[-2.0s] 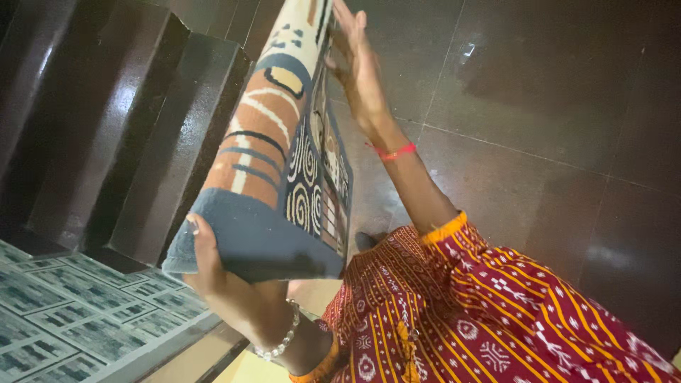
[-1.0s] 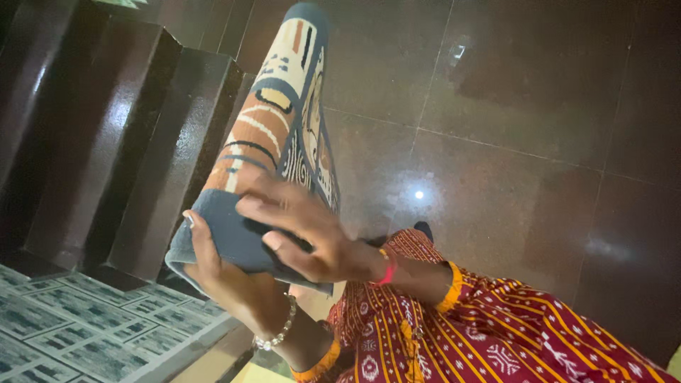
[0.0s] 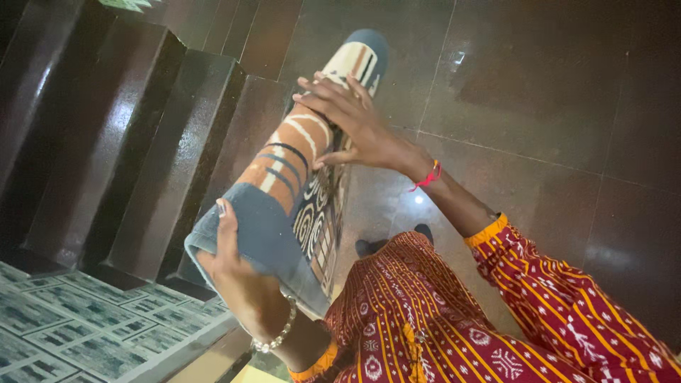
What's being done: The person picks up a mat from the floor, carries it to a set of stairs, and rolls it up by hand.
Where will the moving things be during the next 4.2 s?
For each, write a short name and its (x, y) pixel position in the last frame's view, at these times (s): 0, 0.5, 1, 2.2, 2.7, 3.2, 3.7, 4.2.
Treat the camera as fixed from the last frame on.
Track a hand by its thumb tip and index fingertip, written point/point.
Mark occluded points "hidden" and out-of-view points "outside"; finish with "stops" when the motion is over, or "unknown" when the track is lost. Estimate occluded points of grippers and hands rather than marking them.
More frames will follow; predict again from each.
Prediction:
grey-bordered patterned mat: (303, 170) (327, 176) (377, 143) (318, 156) (285, 155) (307, 151) (306, 160) (295, 158)
left hand: (247, 239)/(223, 200) (248, 243)/(224, 213) (298, 268)/(286, 236) (269, 165)/(285, 181) (227, 217)/(210, 214) (235, 193)/(231, 192) (235, 199)/(235, 197) (221, 203)/(217, 206)
right hand: (316, 175)/(300, 101) (340, 158)/(354, 126) (396, 124)/(432, 88) (384, 73)/(401, 34) (334, 211)/(330, 201) (325, 178)/(318, 199) (317, 217)/(314, 222) (330, 188)/(319, 189)

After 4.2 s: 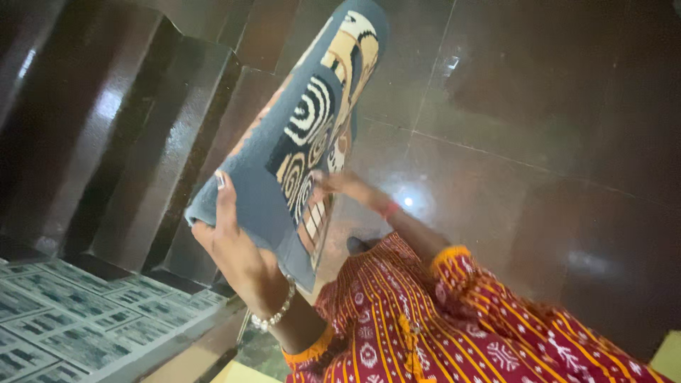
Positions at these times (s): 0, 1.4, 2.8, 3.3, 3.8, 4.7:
grey-bordered patterned mat: (300, 144) (302, 157) (279, 159) (285, 169) (274, 163) (282, 161)
left hand: (223, 186)/(218, 189) (232, 197)/(227, 186) (217, 234)/(199, 204) (226, 261)/(196, 217) (220, 269)/(186, 225) (195, 215)/(188, 216)
right hand: (329, 181)/(316, 182) (331, 184)/(333, 183) (336, 111)/(326, 112) (330, 128)/(323, 141) (330, 135)/(320, 135) (340, 103)/(332, 106)

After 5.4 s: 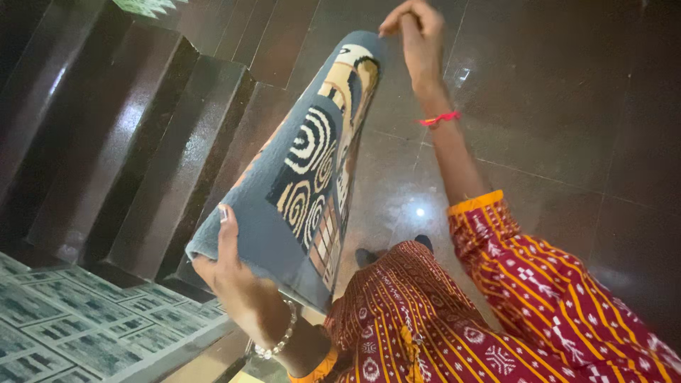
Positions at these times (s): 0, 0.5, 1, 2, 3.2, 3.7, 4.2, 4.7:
left hand: (245, 260)/(225, 214) (224, 213)/(217, 216) (219, 212)/(215, 220) (237, 231)/(225, 213) (245, 248)/(232, 215) (249, 267)/(230, 214) (241, 267)/(221, 220) (239, 270)/(213, 222)
right hand: (395, 26)/(386, 26) (355, 217)/(350, 205) (408, 30)/(391, 25) (304, 258)/(297, 265) (331, 235)/(335, 239) (398, 116)/(383, 126) (345, 198)/(340, 189) (383, 100)/(363, 108)

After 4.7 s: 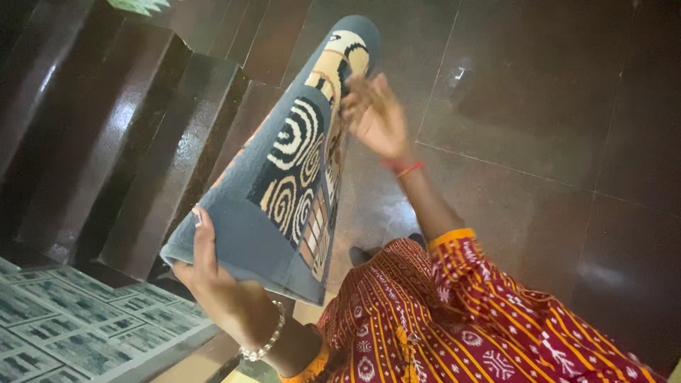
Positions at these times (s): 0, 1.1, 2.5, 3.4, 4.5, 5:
left hand: (228, 260)/(201, 211) (215, 228)/(201, 218) (209, 213)/(214, 217) (222, 234)/(201, 207) (239, 239)/(227, 200) (221, 212)/(215, 211)
right hand: (378, 91)/(357, 100) (343, 137)/(332, 137) (296, 204)/(288, 215) (286, 242)/(280, 255) (341, 176)/(334, 183) (360, 112)/(361, 105)

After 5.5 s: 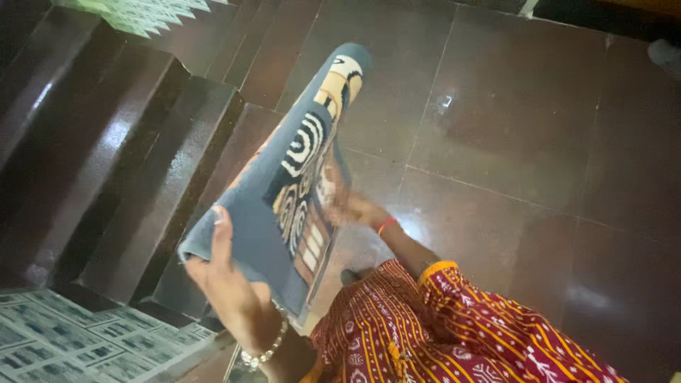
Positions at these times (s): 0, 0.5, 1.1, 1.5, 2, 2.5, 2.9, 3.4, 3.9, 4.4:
grey-bordered patterned mat: (293, 179) (288, 183) (302, 204) (331, 183) (348, 162) (291, 190) (270, 176) (289, 168) (311, 175) (310, 186)
left hand: (215, 216)/(209, 220) (230, 202)/(225, 202) (242, 240)/(218, 216) (263, 262)/(244, 225) (303, 196)/(297, 182) (269, 201)/(269, 200) (216, 230)/(215, 221) (233, 214)/(232, 208) (238, 220)/(235, 210) (265, 207)/(265, 202)
right hand: (333, 188)/(327, 186) (325, 176)/(323, 137) (327, 176)/(333, 152) (334, 162)/(352, 143) (338, 79)/(337, 81) (366, 161)/(344, 175) (308, 251)/(303, 248) (284, 245)/(273, 253) (320, 244)/(312, 239) (363, 162)/(352, 162)

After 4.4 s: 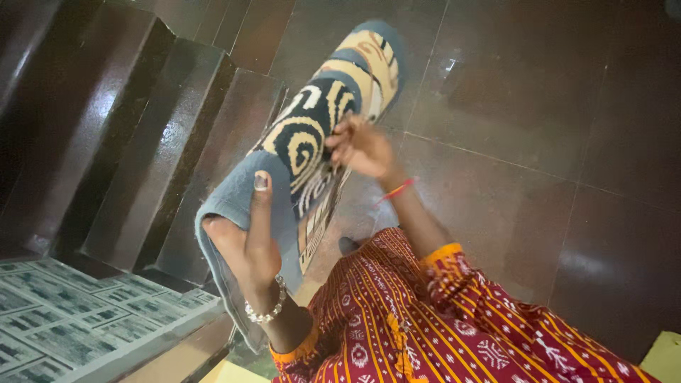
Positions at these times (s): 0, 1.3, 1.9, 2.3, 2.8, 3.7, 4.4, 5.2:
grey-bordered patterned mat: (303, 154) (264, 181) (270, 151) (269, 160) (267, 165) (263, 153) (272, 147) (269, 156)
left hand: (255, 176)/(256, 171) (179, 230)/(167, 220) (182, 238)/(188, 238) (218, 224)/(198, 208) (195, 234)/(182, 227) (210, 219)/(195, 198) (220, 244)/(192, 206) (224, 240)/(187, 218)
right hand: (362, 129)/(349, 129) (332, 147)/(337, 140) (382, 35)/outside (320, 214)/(323, 214) (368, 79)/(335, 109) (284, 241)/(275, 250) (298, 228)/(296, 237) (335, 125)/(329, 137)

